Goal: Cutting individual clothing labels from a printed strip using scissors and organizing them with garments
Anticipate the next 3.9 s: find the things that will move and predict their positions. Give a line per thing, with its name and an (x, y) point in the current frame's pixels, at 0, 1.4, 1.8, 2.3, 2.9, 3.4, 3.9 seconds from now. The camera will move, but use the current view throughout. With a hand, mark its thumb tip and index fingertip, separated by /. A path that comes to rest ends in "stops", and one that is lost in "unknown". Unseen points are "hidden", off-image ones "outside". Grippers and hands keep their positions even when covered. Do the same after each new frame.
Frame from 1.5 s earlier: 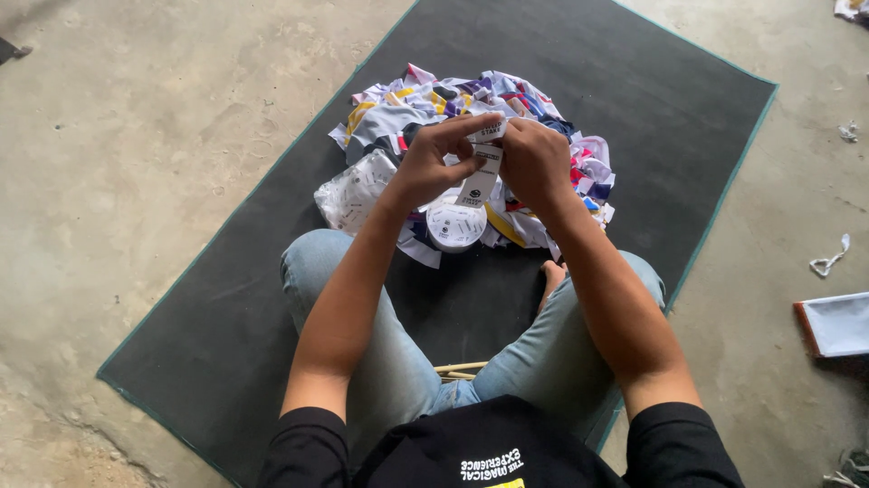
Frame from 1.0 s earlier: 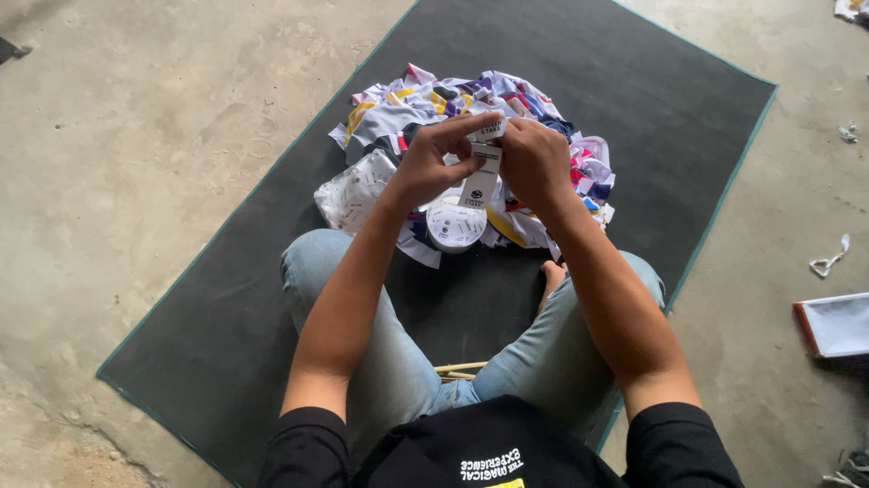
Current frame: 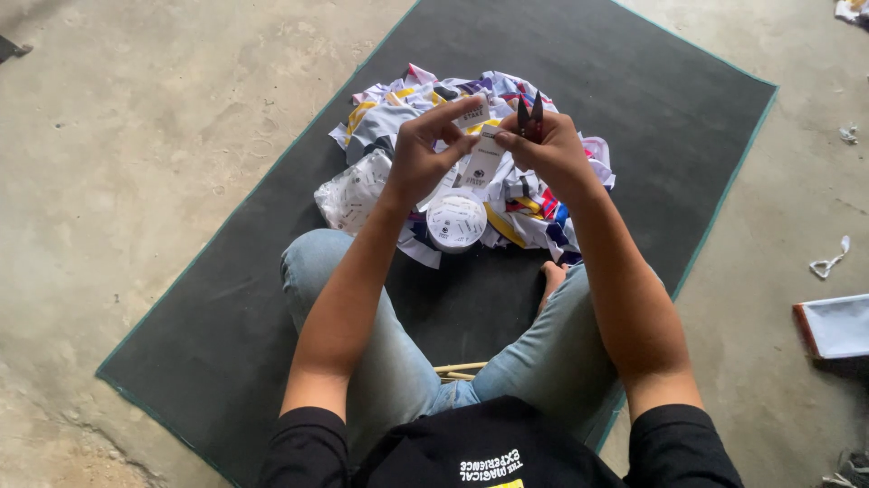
black thread snips with red handles: (531, 119) (489, 209) (454, 233) (475, 186) (505, 124) (507, 89) (550, 82)
long white printed label strip: (472, 113) (414, 145) (401, 172) (402, 188) (417, 181) (456, 114) (484, 138)
left hand: (477, 140)/(479, 94) (418, 99)/(426, 86) (421, 118)/(423, 102) (413, 126)/(418, 109) (428, 127)/(433, 110) (466, 137)/(472, 124) (479, 195)/(483, 186)
right hand: (497, 138)/(499, 132) (482, 215)/(489, 212) (462, 243)/(460, 239) (476, 200)/(474, 193) (496, 144)/(505, 135) (481, 119)/(461, 94) (502, 103)/(500, 83)

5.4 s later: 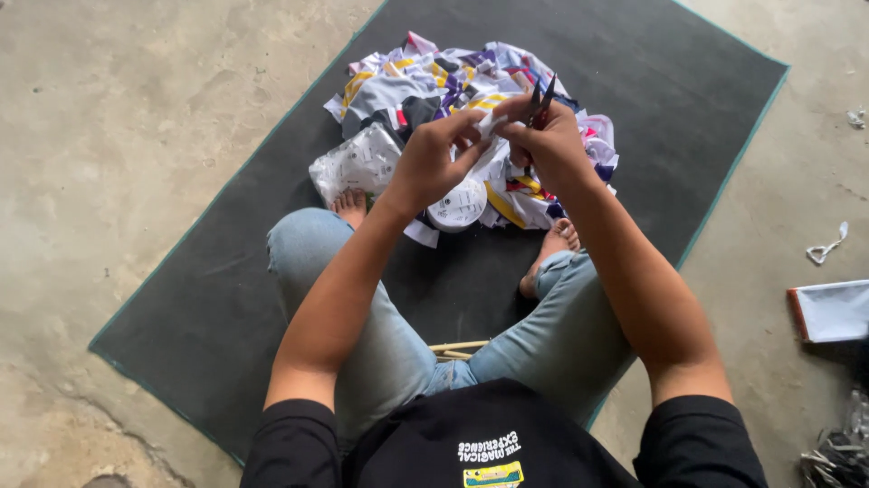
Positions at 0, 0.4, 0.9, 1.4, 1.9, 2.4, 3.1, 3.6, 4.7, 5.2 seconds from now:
black thread snips with red handles: (539, 106) (527, 100) (526, 100) (525, 94) (521, 93) (522, 82) (526, 103) (535, 118) hidden hidden
long white printed label strip: (486, 133) (475, 115) (466, 125) (461, 140) (469, 118) (477, 117) (457, 94) (474, 88) (487, 94) (485, 91)
white printed clothing label: hidden hidden hidden hidden hidden hidden (457, 133) (470, 128) (475, 143) (476, 142)
left hand: (488, 146)/(491, 115) (476, 135)/(470, 81) (468, 129)/(461, 74) (468, 125)/(460, 73) (469, 93)/(465, 59) (480, 107)/(481, 72) (461, 102)/(456, 68) (478, 118)/(473, 73) (481, 131)/(485, 87) (487, 133)/(487, 84)
right hand: (500, 128)/(498, 111) (484, 120)/(482, 107) (481, 114)/(482, 95) (483, 111)/(483, 89) (481, 118)/(487, 108) (505, 122)/(509, 91) (563, 70)/(513, 82) (532, 83)/(535, 83) (518, 89)/(536, 87) (517, 94)/(534, 83)

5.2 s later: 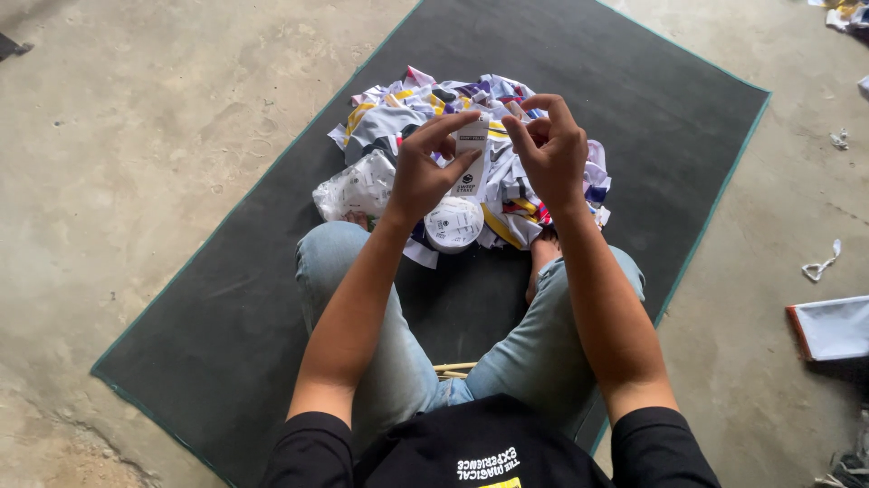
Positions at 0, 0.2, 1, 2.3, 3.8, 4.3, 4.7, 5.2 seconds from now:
long white printed label strip: (477, 115) (477, 115) (483, 125) (482, 123) (482, 132) (481, 132) (481, 131) (471, 105)

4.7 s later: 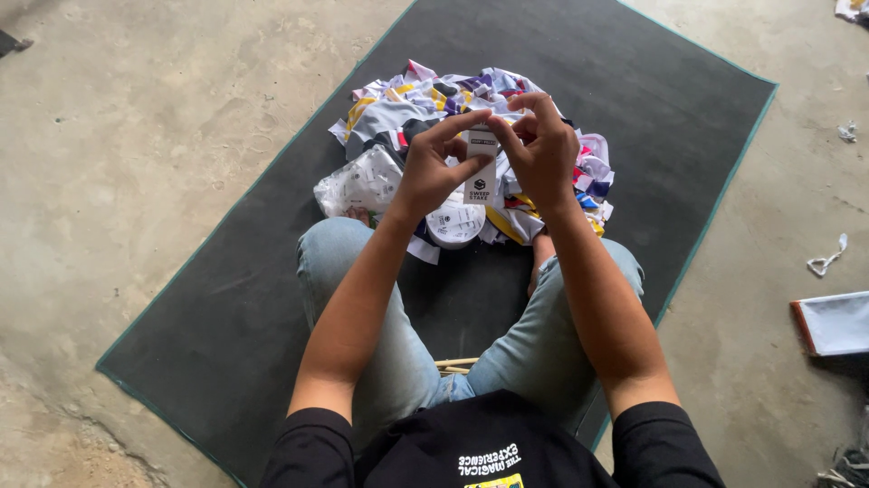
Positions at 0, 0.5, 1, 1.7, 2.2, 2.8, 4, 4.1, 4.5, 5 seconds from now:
black thread snips with red handles: hidden (521, 142) (501, 180) hidden hidden (456, 227) (493, 105) (498, 116) (517, 87) (517, 114)
long white printed label strip: (482, 125) (473, 98) (441, 103) (427, 101) (366, 95) (419, 183) (452, 111) (464, 132) (468, 126) (462, 110)
white printed clothing label: (481, 168) (469, 154) (449, 149) (457, 147) hidden hidden hidden hidden hidden hidden
left hand: (489, 160)/(488, 106) (475, 142)/(469, 92) (453, 127)/(433, 82) (438, 117)/(421, 80) (377, 103)/(373, 74) (382, 155)/(378, 154) (456, 125)/(444, 87) (466, 137)/(449, 83) (488, 169)/(459, 94) (491, 129)/(472, 90)
right hand: (494, 116)/(512, 108) (513, 112)/(513, 109) (482, 168)/(466, 144) (460, 170)/(453, 160) (452, 238)/(463, 241) (448, 218)/(459, 222) (459, 120)/(458, 93) (470, 129)/(468, 114) (480, 102)/(473, 86) (491, 118)/(490, 135)

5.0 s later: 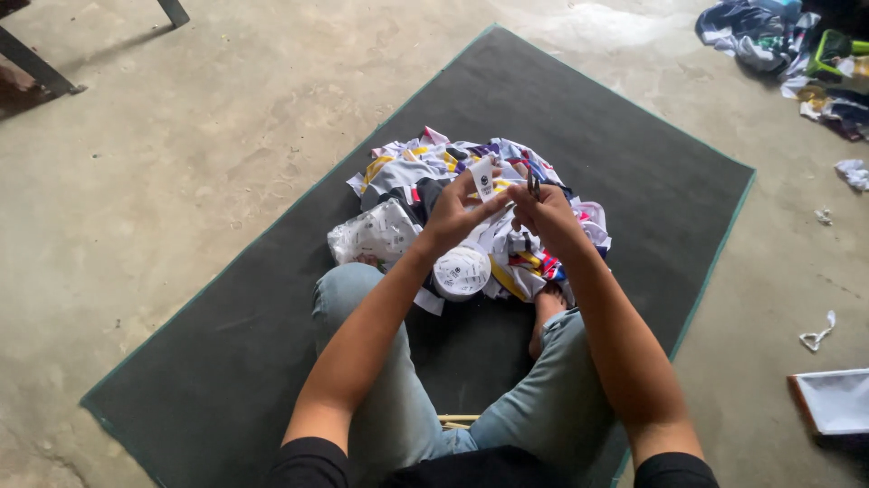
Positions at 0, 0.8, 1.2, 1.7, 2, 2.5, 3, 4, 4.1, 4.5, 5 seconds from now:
black thread snips with red handles: (534, 188) (558, 184) (598, 177) (632, 178) (663, 180) (671, 179) (687, 180) (686, 182) (671, 180) (602, 203) (502, 221)
long white printed label strip: (485, 182) (503, 225) (537, 208) (557, 197) (565, 185) (556, 171) (531, 156) (533, 166) (524, 161) (449, 173) (445, 211)
left hand: (512, 201)/(495, 165) (494, 234)/(497, 200) (512, 236)/(525, 202) (519, 217)/(525, 191) (490, 195)/(504, 174) (474, 177)/(492, 151) (416, 156)/(428, 124) (433, 148)/(413, 159) (414, 141)/(396, 153) (383, 132)/(392, 160) (398, 133)/(419, 139)
right hand: (510, 190)/(509, 205) (514, 193)/(521, 191) (564, 185)/(556, 167) (605, 181)/(597, 162) (638, 175)/(628, 167) (640, 171)/(634, 165) (659, 165)/(654, 161) (653, 176)/(648, 173) (630, 182)/(627, 171) (568, 228)/(563, 207) (484, 232)/(478, 229)

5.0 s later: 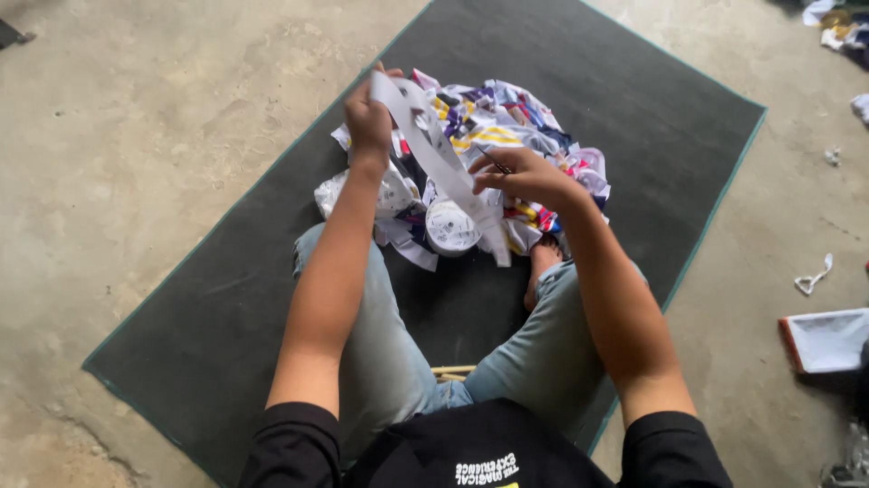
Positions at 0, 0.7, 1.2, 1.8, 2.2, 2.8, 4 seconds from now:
black thread snips with red handles: (496, 165) (532, 99) (533, 98) (542, 113) (555, 103) (502, 132) (608, 118)
long white printed label strip: (434, 157) (441, 111) (501, 134) (504, 150) (530, 158) (495, 182) (467, 112)
left hand: (378, 68)/(403, 76) (439, 101)/(451, 80) (506, 143)/(508, 113) (513, 149)/(509, 121) (472, 179)/(499, 121) (483, 157)/(484, 155) (363, 113)/(371, 114)
right hand: (477, 178)/(470, 176) (502, 93)/(492, 80) (496, 88)/(484, 84) (517, 97)/(502, 103) (524, 108)/(517, 121) (473, 148)/(474, 157) (569, 133)/(573, 90)

